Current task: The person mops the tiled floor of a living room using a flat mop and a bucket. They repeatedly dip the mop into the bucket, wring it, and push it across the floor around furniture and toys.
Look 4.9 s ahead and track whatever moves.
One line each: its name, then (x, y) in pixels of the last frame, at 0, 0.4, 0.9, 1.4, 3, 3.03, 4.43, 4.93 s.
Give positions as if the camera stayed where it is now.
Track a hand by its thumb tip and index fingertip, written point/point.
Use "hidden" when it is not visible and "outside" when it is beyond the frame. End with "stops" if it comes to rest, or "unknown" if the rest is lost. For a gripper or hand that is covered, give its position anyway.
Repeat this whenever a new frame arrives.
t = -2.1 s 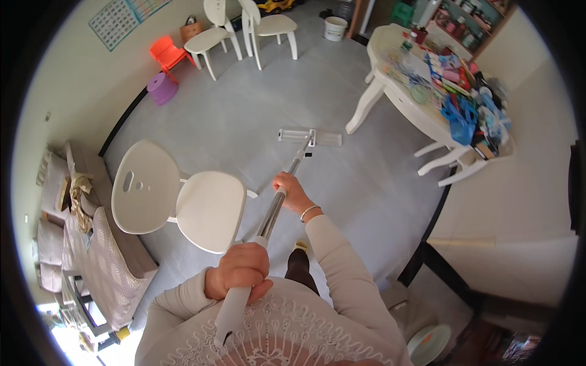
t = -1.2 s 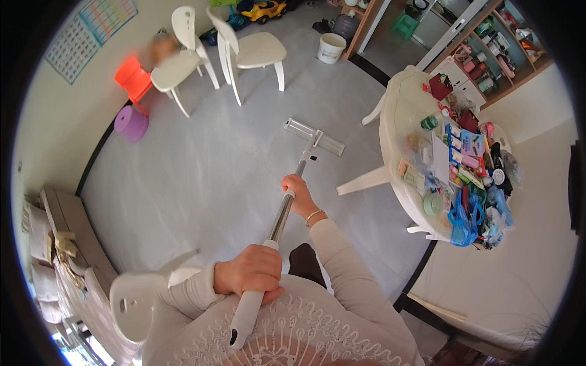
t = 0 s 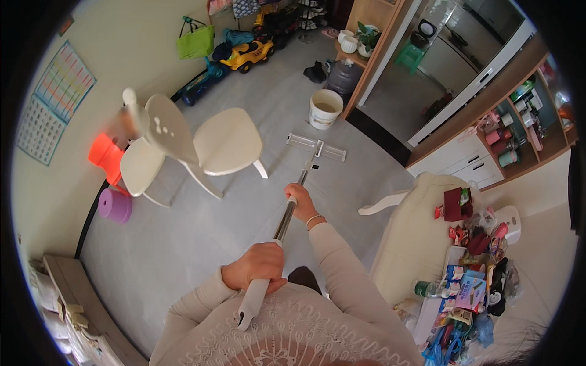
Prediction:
white flat mop with metal pole: (298, 189) (300, 144) (314, 116) (328, 109) (270, 53) (272, 53) (309, 34) (326, 22)
left hand: (284, 279)/(272, 277) (283, 208)/(275, 203) (275, 156)/(255, 138) (343, 125)/(314, 113) (224, 10)/(223, 20) (218, 9)/(217, 19) outside/(281, 2) outside
right hand: (287, 197)/(290, 195) (287, 160)/(291, 158) (284, 155)/(283, 145) (292, 143)/(295, 135) (266, 84)/(268, 75) (266, 85)/(268, 75) (284, 28)/(281, 21) (300, 18)/(299, 13)

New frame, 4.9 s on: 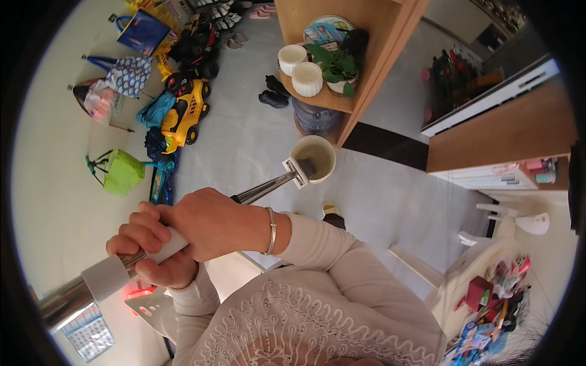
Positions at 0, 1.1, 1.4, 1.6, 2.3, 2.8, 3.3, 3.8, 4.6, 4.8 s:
white flat mop with metal pole: (240, 199) (295, 161) (295, 165) (278, 166) (283, 156) (297, 166) (276, 182) (297, 163) (216, 176) (284, 191)
left hand: (136, 272)/(134, 249) (272, 156)/(255, 160) (288, 167)/(271, 163) (265, 154)/(252, 156) (262, 151)/(246, 136) (261, 174)/(242, 156) (255, 199)/(240, 171) (295, 158)/(266, 158) (272, 170)/(257, 166) unknown
right hand: (183, 250)/(168, 228) (283, 170)/(285, 165) (292, 167)/(295, 166) (275, 172)/(277, 166) (264, 168)/(273, 162) (285, 169)/(289, 166) (249, 185)/(253, 171) (285, 168)/(294, 167) (248, 178)/(247, 165) (270, 186)/(273, 180)

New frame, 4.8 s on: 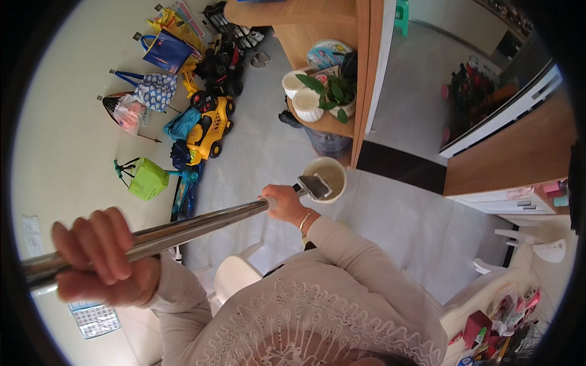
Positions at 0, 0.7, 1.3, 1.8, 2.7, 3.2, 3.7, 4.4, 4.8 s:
white flat mop with metal pole: (245, 210) (275, 206) (259, 259) (202, 347) outside outside outside outside outside
left hand: (65, 289)/(87, 256) (166, 314)/(181, 282) (209, 341)/(215, 321) outside outside outside outside outside outside
right hand: (262, 202)/(264, 198) (270, 197)/(280, 195) (290, 224)/(284, 221) (270, 284)/(267, 280) outside outside outside outside outside

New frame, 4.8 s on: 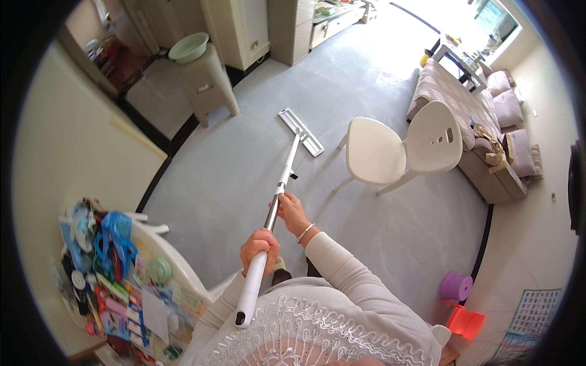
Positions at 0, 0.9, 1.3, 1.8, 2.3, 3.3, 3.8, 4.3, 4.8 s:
white flat mop with metal pole: (279, 192) (321, 73) (337, 48) (366, 33) (377, 21) (391, 9) (396, 5) (400, 2) (405, 2)
left hand: (279, 245)/(267, 251) (302, 72)/(295, 76) (329, 40)/(328, 36) (360, 24)/(361, 20) (375, 13)/(375, 10) (394, 3)/(395, 1) outside outside outside
right hand: (281, 194)/(277, 196) (309, 88)/(308, 92) (328, 67)/(328, 69) (350, 46)/(351, 48) (368, 34)/(368, 36) (382, 17)/(382, 19) (390, 13)/(390, 14) (393, 9)/(393, 10) (399, 7)/(399, 8)

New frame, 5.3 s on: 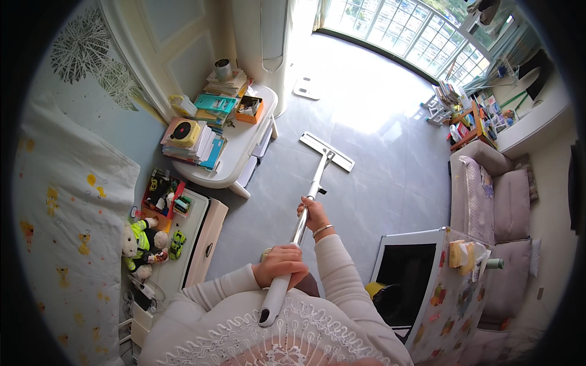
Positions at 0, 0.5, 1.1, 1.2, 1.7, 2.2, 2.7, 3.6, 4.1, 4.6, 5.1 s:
white flat mop with metal pole: (309, 201) (311, 143) (325, 92) (326, 83) (330, 59) (344, 44) (364, 44) (372, 19) (400, 35) (411, 24) (429, 52)
left hand: (305, 269)/(304, 270) (301, 181)/(288, 167) (333, 87)/(312, 87) (323, 70)/(304, 72) (326, 45)/(319, 44) (342, 33)/(338, 30) (368, 40)/(365, 37) outside/(361, 0) (401, 29)/(400, 26) outside (422, 28)/(419, 27)
right hand: (302, 196)/(302, 200) (302, 145)/(301, 149) (302, 109)/(302, 110) (307, 101)/(307, 103) (322, 81)/(323, 83) (332, 61)/(333, 63) (354, 55)/(354, 56) (363, 32)/(363, 32) (392, 42)/(391, 43) (403, 33)/(403, 31) (423, 66)/(423, 67)

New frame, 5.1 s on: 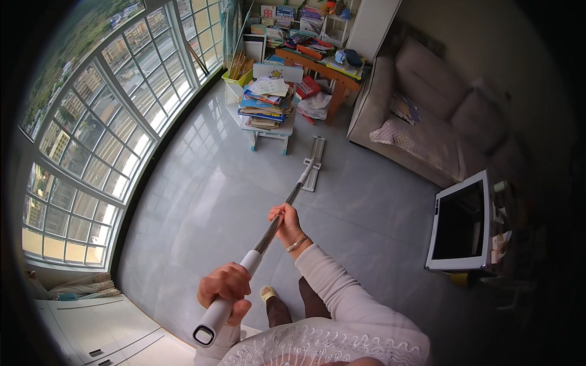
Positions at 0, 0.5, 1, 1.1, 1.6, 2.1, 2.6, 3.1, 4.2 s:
white flat mop with metal pole: (279, 217) (349, 154) (359, 143) (360, 145) (354, 164) (372, 203) (416, 173) (467, 194) (492, 212)
left hand: (249, 302)/(226, 296) (361, 192)/(352, 194) (369, 170)/(369, 166) (365, 174)/(366, 171) (367, 210)/(349, 202) (355, 197)/(327, 177) (451, 201)/(431, 197) (513, 206)/(505, 190) (532, 196)/(524, 187)
right hand: (275, 207)/(279, 211) (320, 157)/(324, 163) (344, 141)/(340, 138) (344, 141)/(339, 137) (323, 178)/(321, 173) (344, 207)/(347, 209) (385, 172)/(386, 173) (432, 192)/(437, 192) (459, 207)/(464, 209)

